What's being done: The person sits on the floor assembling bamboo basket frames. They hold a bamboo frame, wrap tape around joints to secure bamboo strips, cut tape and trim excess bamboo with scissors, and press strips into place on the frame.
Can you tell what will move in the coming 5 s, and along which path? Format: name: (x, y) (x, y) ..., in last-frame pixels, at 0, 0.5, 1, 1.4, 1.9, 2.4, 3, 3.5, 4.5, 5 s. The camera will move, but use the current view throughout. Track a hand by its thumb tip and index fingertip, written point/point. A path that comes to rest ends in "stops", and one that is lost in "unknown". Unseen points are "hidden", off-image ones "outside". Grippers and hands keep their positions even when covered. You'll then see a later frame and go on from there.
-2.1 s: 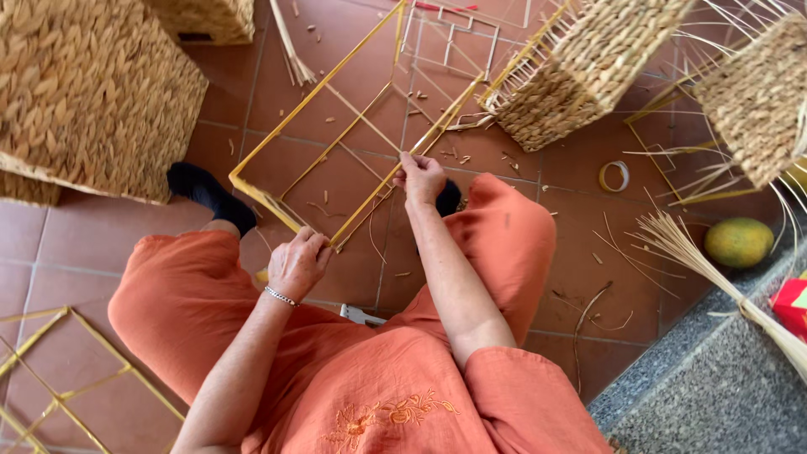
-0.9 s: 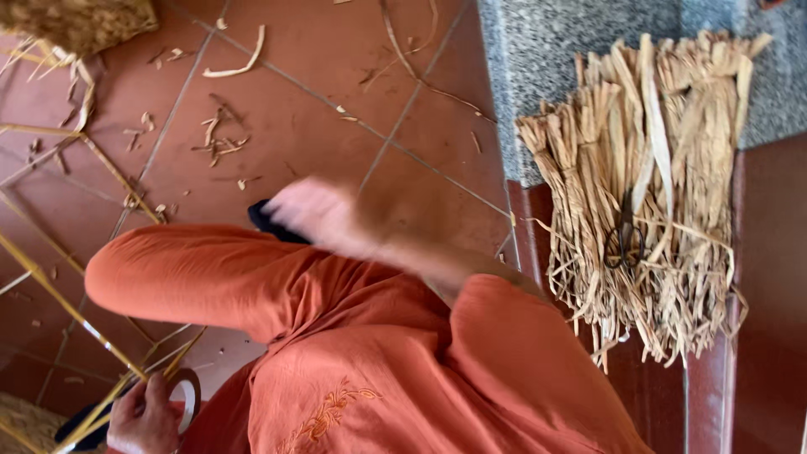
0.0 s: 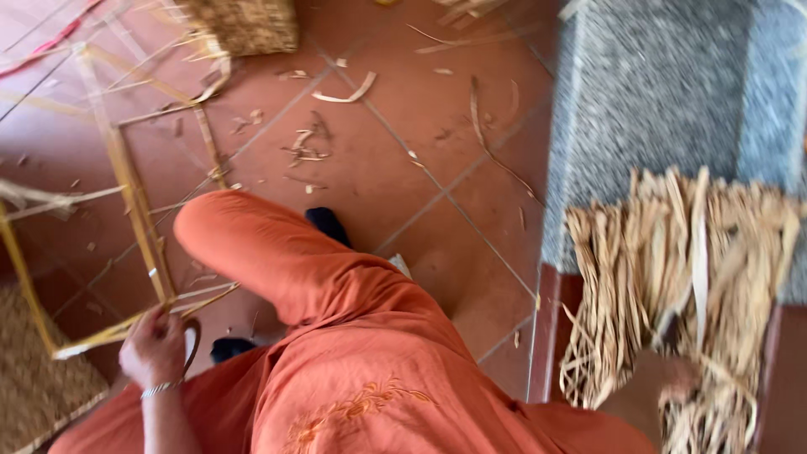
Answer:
yellow-taped rectangular basket frame: (111, 208) (112, 192) (95, 182) (94, 175) (82, 176) (67, 175) (45, 158) (45, 158) (57, 171) (78, 174)
large black metal scissors: (663, 335) (599, 151) (216, 239) (239, 241) (221, 250) (227, 247) (226, 276) (249, 265) stops
roll of yellow tape: (187, 343) hidden hidden hidden (212, 281) (206, 274) (198, 267) (140, 352) (148, 329) (141, 337)
left hand: (169, 313)/(162, 307) (195, 274)/(193, 280) (199, 276)/(184, 278) (204, 263)/(200, 266) (203, 268)/(202, 270) (197, 280)/(195, 283) (163, 249)/(170, 252) (147, 288)/(146, 291) (168, 279)/(166, 279) (166, 287)/(164, 287)
right hand: (648, 348)/(693, 377) (641, 130)/(601, 127) (236, 225)/(241, 235) (241, 239)/(263, 242) (223, 254)/(241, 246) (243, 260)/(241, 235) (227, 285)/(213, 287) (201, 188)/(218, 189) (184, 258)/(184, 245) (202, 237)/(200, 225)

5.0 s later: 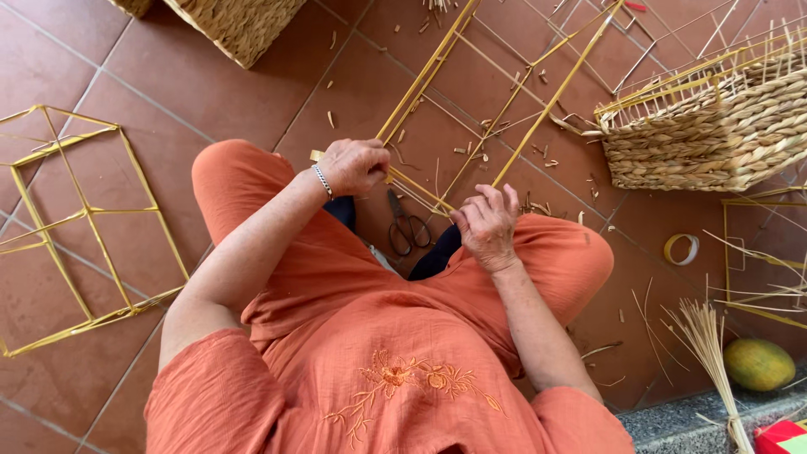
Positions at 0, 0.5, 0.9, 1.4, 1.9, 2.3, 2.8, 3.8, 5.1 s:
yellow-taped rectangular basket frame: (494, 95) (476, 112) (500, 79) (503, 79) (454, 20) (470, 37) (481, 51) (467, 28) (466, 27)
roll of yellow tape: (325, 159) (387, 125) (317, 153) (360, 197) (373, 161) (378, 184) (425, 216) (467, 178) hidden
left hand: (382, 172)/(382, 170) (430, 93)/(420, 81) (328, 126)/(325, 118) (369, 173)/(367, 175) (377, 132)/(375, 133) (378, 167)/(375, 164) (435, 214)/(439, 200) (486, 188)/(485, 161) (394, 136)/(342, 135)
right hand: (450, 211)/(463, 207) (563, 108)/(562, 124) (715, 23)/(676, 48) outside (528, 109)/(514, 102) (564, 125)/(571, 95) (448, 212)/(455, 202) (545, 135)/(553, 137) (546, 127)/(564, 132)

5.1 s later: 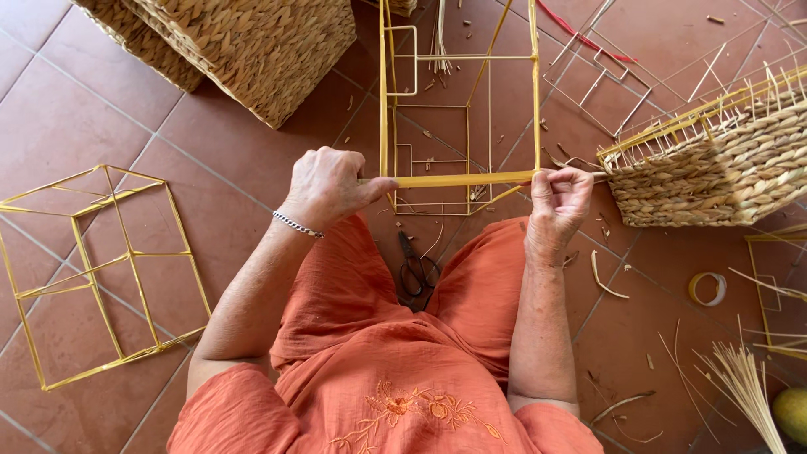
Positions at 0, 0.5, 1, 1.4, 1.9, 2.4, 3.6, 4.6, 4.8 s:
yellow-taped rectangular basket frame: (456, 91) (460, 93) (464, 105) (463, 137) (468, 130) (471, 78) stops
large black metal scissors: (415, 266) (415, 266) (415, 266) (415, 266) (415, 266) (409, 271) (444, 248) (423, 220) (421, 219)
roll of yellow tape: hidden hidden (313, 201) (312, 201) (331, 184) (350, 173) hidden (382, 192) (383, 197)
left hand: (396, 185)/(351, 185) (380, 189)/(390, 182) (384, 191)/(387, 183) (386, 199)/(392, 189) (385, 203)/(393, 193) (396, 204)/(396, 195) (401, 174)/(391, 168) (395, 177)/(389, 175) (397, 178)/(391, 177)
right hand: (539, 172)/(556, 176) (534, 177)/(529, 172) (520, 172)/(532, 172) (468, 185)/(464, 180) (451, 247)/(458, 244) (411, 267)/(413, 265) (440, 258)/(432, 229) (408, 220)/(408, 203) (408, 221)/(410, 195)

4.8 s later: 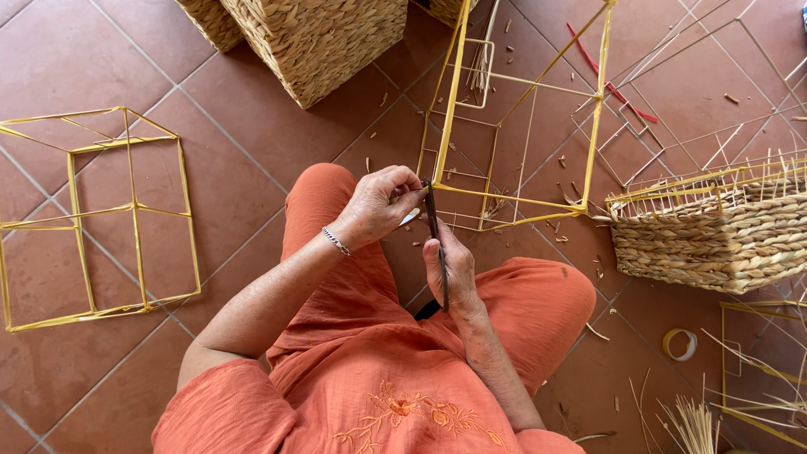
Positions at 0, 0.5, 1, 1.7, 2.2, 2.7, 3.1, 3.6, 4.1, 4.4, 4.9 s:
yellow-taped rectangular basket frame: (514, 113) (515, 116) (516, 115) (512, 127) (502, 179) (485, 174) (498, 177) (495, 170) stops
large black metal scissors: (436, 240) (434, 243) (500, 262) (592, 237) (485, 299) (647, 178) (624, 240) (511, 291) (502, 249) (459, 228) (498, 201)
roll of yellow tape: (403, 211) (401, 220) (364, 147) (350, 139) (358, 287) (385, 293) (358, 160) (345, 204) (401, 244) (396, 235) (406, 221)
left hand: (422, 195)/(415, 193) (415, 203)/(408, 200) (404, 186)/(417, 180) (396, 175)/(414, 167) (378, 284)/(372, 277) (409, 277)/(404, 276) (395, 143)/(387, 145) (369, 175)/(365, 173) (408, 225)/(416, 221) (405, 232)/(416, 218) (388, 261)/(394, 218)
right hand: (428, 241)/(430, 213) (429, 247)/(432, 219) (480, 248)/(495, 238) (566, 224)/(585, 219) (475, 287)/(487, 276) (631, 170)/(647, 154) (603, 236)/(612, 224) (493, 276)/(499, 269) (468, 253)/(487, 227) (427, 230)/(444, 207) (457, 209)/(478, 194)

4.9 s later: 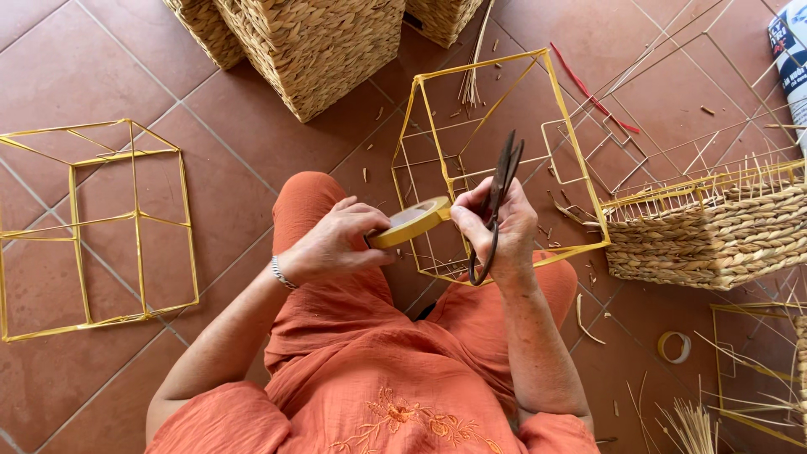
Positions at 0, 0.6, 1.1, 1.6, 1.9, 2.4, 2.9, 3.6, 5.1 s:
yellow-taped rectangular basket frame: (494, 166) (494, 166) (489, 173) (490, 173) (487, 173) (485, 168) (482, 164) (489, 162) (475, 161)
large black metal scissors: (496, 202) (576, 161) (564, 141) (560, 145) (563, 144) (547, 138) (530, 138) (495, 141) (544, 127)
roll of yellow tape: (409, 222) (397, 206) hidden hidden hidden (377, 188) (382, 175) hidden (388, 179)
left hand: (391, 261)/(397, 220) (391, 192)/(398, 192) (431, 182)/(406, 179) (431, 183)/(420, 170) (435, 189)/(439, 182) (453, 168)/(447, 160) (453, 163)/(447, 159) stops
right hand: (457, 209)/(477, 194) (536, 161)/(563, 150) (555, 148)/(570, 136) (547, 151)/(564, 137) (544, 155)/(565, 137) (552, 136)/(557, 125) (543, 143)/(534, 126) (500, 148)/(497, 128) (543, 130)/(551, 115)

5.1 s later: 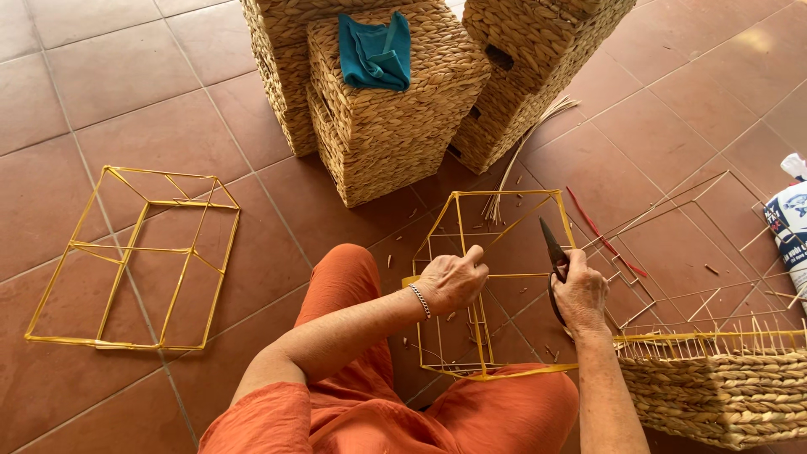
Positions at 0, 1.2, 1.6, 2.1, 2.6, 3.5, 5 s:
yellow-taped rectangular basket frame: (494, 282) (503, 285) (499, 283) (498, 284) (493, 307) (476, 255) (500, 297)
large black metal scissors: (559, 265) (499, 347) (492, 333) (506, 341) outside (492, 377) (518, 427)
roll of yellow tape: (414, 281) (429, 312) (437, 312) (426, 322) (418, 425) (452, 296) (454, 402)
left hand: (479, 280)/(469, 278) (454, 294)/(451, 294) (457, 296)/(456, 296) (438, 311)/(439, 310) (422, 436)/(425, 430) (464, 276)/(461, 274) (467, 400)/(469, 396)
right hand: (557, 268)/(565, 257) (498, 314)/(487, 363) (488, 295)/(485, 348) (491, 326)/(487, 347) (713, 442)/(680, 425) (475, 357)/(494, 349) (491, 414)/(507, 410)

